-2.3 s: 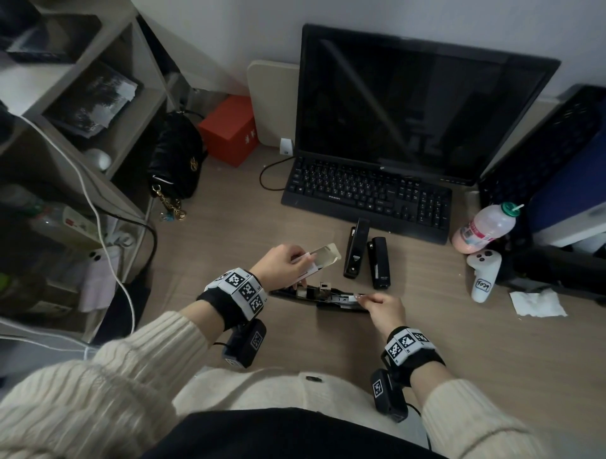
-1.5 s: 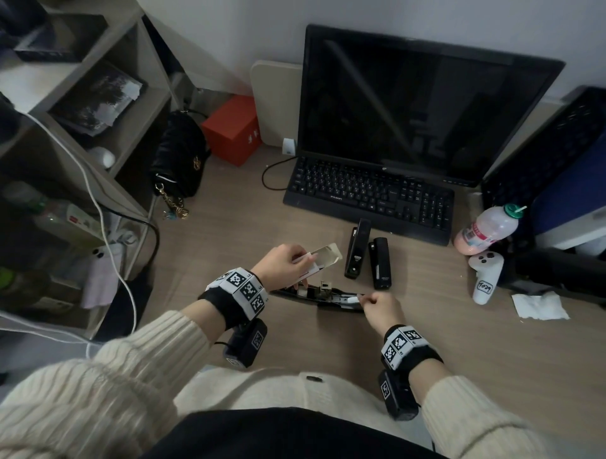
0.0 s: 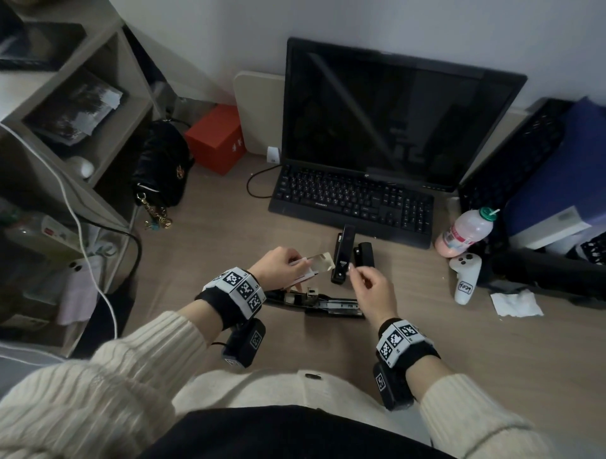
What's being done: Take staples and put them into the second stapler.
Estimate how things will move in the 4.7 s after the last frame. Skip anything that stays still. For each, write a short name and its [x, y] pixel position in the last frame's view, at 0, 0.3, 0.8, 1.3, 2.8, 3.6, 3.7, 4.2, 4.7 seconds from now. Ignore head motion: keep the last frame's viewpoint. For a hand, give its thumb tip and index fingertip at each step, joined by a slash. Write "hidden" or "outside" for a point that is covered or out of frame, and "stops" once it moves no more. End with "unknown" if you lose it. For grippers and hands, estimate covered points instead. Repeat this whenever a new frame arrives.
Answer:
strip of staples: hidden [325, 255] [327, 265] [326, 270] [353, 307] [348, 304] [348, 305] [345, 303] hidden
left hand: [310, 258]/[300, 273] [320, 255]/[311, 270] [319, 259]/[313, 271] [320, 258]/[314, 272] [308, 260]/[305, 271] [307, 257]/[304, 268] [307, 258]/[303, 269] [309, 258]/[306, 270] [317, 248]/[315, 256]
right hand: [349, 267]/[348, 284] [333, 259]/[330, 257] [330, 264]/[323, 270] [327, 276]/[327, 280] [350, 307]/[348, 303] [351, 305]/[345, 300] [348, 305]/[344, 301] [352, 303]/[350, 294] [347, 262]/[348, 284]

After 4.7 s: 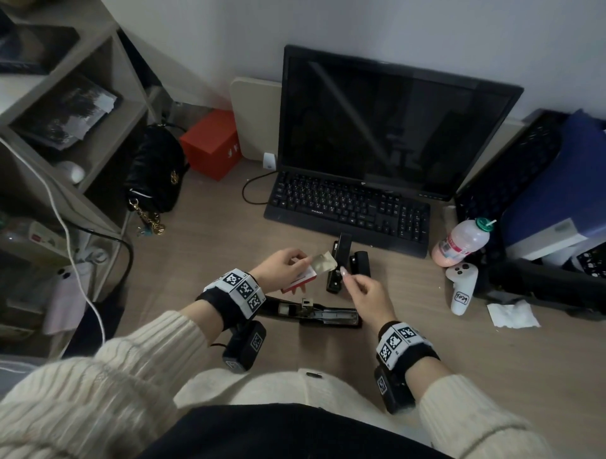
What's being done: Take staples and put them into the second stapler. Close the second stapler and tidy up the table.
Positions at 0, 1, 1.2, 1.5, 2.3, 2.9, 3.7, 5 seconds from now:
large dark grey stapler: [311, 313] [311, 313] [311, 313] [311, 313] [308, 314] [309, 315] [303, 324] [313, 304]
red and white staple box: [309, 272] [377, 263] [411, 273] [402, 287] [393, 291] stops
left hand: [313, 257]/[310, 266] [321, 255]/[316, 249] [318, 257]/[314, 255] [315, 260]/[312, 259] [305, 290]/[288, 292] [272, 320]/[268, 301] [258, 318]/[267, 300] [308, 328]/[317, 272]
right hand: [342, 272]/[343, 294] [384, 268]/[385, 271] [415, 274]/[413, 280] [409, 285]/[401, 292] [340, 324]/[345, 308] [334, 335]/[347, 306] [332, 351]/[349, 333] [302, 316]/[330, 271]

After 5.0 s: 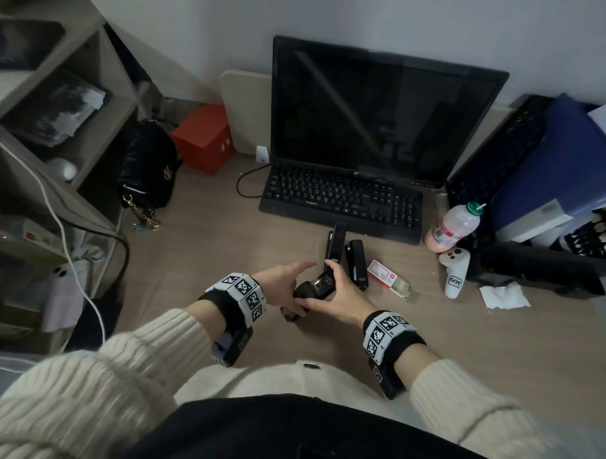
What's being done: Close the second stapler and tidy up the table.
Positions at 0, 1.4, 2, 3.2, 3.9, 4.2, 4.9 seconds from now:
large dark grey stapler: [311, 292] [298, 292] [299, 298] [292, 267] [306, 254] [298, 253] [293, 251]
left hand: [306, 315]/[314, 261] [304, 312]/[298, 281] [314, 297]/[309, 277] [309, 261]/[289, 253] [320, 243]/[295, 224] [310, 244]/[287, 229] [301, 281]/[285, 246]
right hand: [300, 302]/[326, 259] [294, 297]/[310, 254] [300, 276]/[304, 262] [338, 269]/[338, 276] [333, 261]/[342, 265] [319, 261]/[339, 267] [317, 274]/[327, 282]

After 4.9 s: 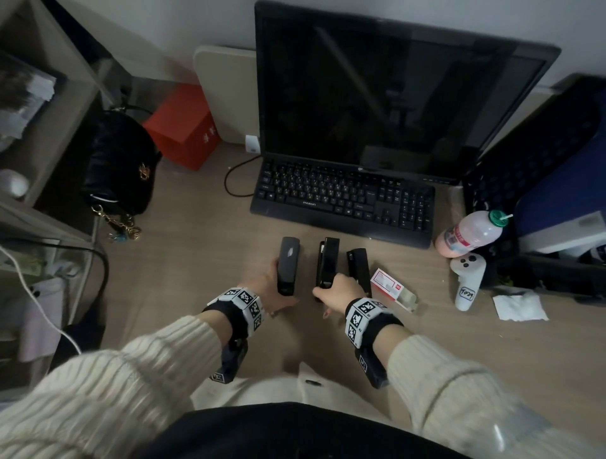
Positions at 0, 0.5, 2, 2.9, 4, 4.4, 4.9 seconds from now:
large dark grey stapler: [288, 266] [297, 269] [299, 270] [298, 274] [293, 303] stops
slim black stapler: [328, 262] [316, 270] [316, 272] [316, 276] [313, 307] stops
short black stapler: [359, 271] [359, 271] [330, 280] [330, 281] [328, 300] stops
red and white staple box: [393, 289] [393, 289] [393, 289] [393, 289] [371, 286] [368, 277] [313, 293]
left hand: [297, 299]/[279, 256] [301, 307]/[293, 273] [298, 311]/[291, 270] [288, 311]/[293, 267] [278, 285]/[281, 287] [277, 268]/[282, 272] [325, 279]/[313, 290]
right hand: [315, 289]/[326, 298] [301, 307]/[308, 303] [323, 313]/[333, 296] [324, 316]/[334, 298] [367, 297]/[382, 290] [362, 285]/[376, 285] [321, 309]/[326, 275]

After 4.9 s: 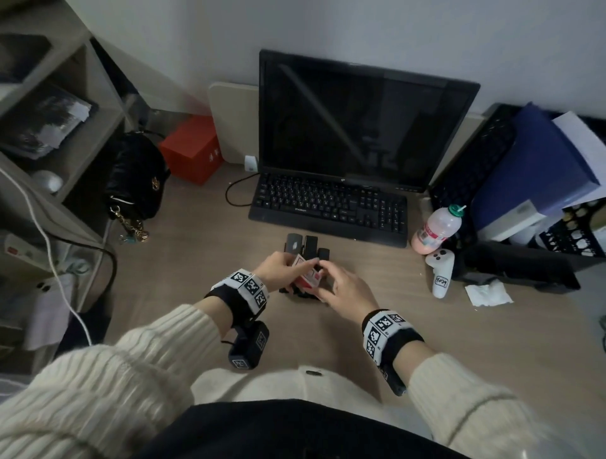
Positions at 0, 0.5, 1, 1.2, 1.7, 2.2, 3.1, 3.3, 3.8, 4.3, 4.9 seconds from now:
red and white staple box: [307, 274] [297, 254] [298, 254] [300, 254] [305, 255] [305, 257] [311, 261] [312, 261] [314, 261] [313, 248] [329, 249]
left hand: [317, 258]/[307, 272] [292, 238]/[294, 252] [297, 238]/[298, 251] [300, 237]/[302, 250] [310, 244]/[309, 253] [311, 249]/[311, 258] [317, 257]/[319, 264] [319, 258]/[319, 264] [321, 257]/[319, 264] [312, 234]/[322, 253] [315, 242]/[326, 260]
right hand: [314, 286]/[318, 259] [338, 257]/[322, 272] [324, 248]/[314, 265] [323, 249]/[316, 265] [324, 249]/[319, 268] [318, 251]/[317, 272] [329, 252]/[321, 270] [335, 245]/[320, 265] [330, 244]/[319, 264] [318, 246]/[312, 242] [317, 262]/[340, 231]

